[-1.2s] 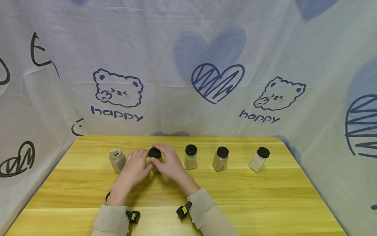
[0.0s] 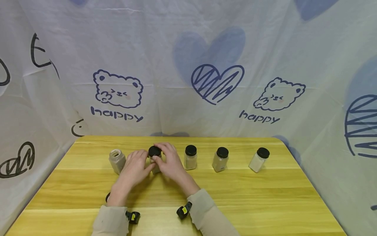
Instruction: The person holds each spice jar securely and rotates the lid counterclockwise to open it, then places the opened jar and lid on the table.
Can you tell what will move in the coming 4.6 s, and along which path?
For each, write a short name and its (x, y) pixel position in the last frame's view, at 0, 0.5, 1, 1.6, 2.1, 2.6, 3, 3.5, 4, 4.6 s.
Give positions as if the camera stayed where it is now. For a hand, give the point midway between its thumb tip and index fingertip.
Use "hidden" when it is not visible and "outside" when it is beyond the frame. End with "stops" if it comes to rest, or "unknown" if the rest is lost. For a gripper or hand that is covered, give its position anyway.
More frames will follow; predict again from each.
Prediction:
black jar lid: (155, 151) (158, 150) (165, 153) (166, 178) (158, 192) (153, 193) (148, 195) stops
left hand: (153, 158) (154, 158) (155, 157) (154, 156) (155, 156) (155, 156) (155, 156) (158, 148) (179, 149) (188, 152)
right hand: (154, 148) (156, 145) (163, 150) (166, 175) (158, 187) (155, 188) (154, 189) (167, 174) (193, 149) (192, 146)

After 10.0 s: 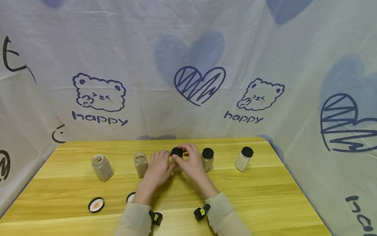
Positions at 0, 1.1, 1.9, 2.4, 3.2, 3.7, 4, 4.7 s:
black jar lid: (177, 153) (177, 152) (177, 153) (177, 152) (178, 152) (179, 151) (180, 152) (186, 164)
right hand: (175, 149) (175, 149) (173, 149) (175, 149) (174, 149) (175, 148) (177, 149) (181, 160)

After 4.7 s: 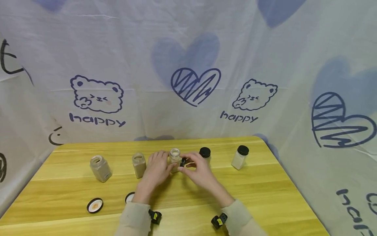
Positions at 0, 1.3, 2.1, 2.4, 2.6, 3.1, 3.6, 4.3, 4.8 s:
black jar lid: (183, 163) (179, 187) (172, 186) stops
left hand: (172, 156) (173, 156) (173, 150) (182, 148) (190, 151) (201, 155) stops
right hand: (179, 159) (179, 182) (186, 167) (201, 152) (208, 147) (206, 145) (202, 149) (202, 148) (203, 145)

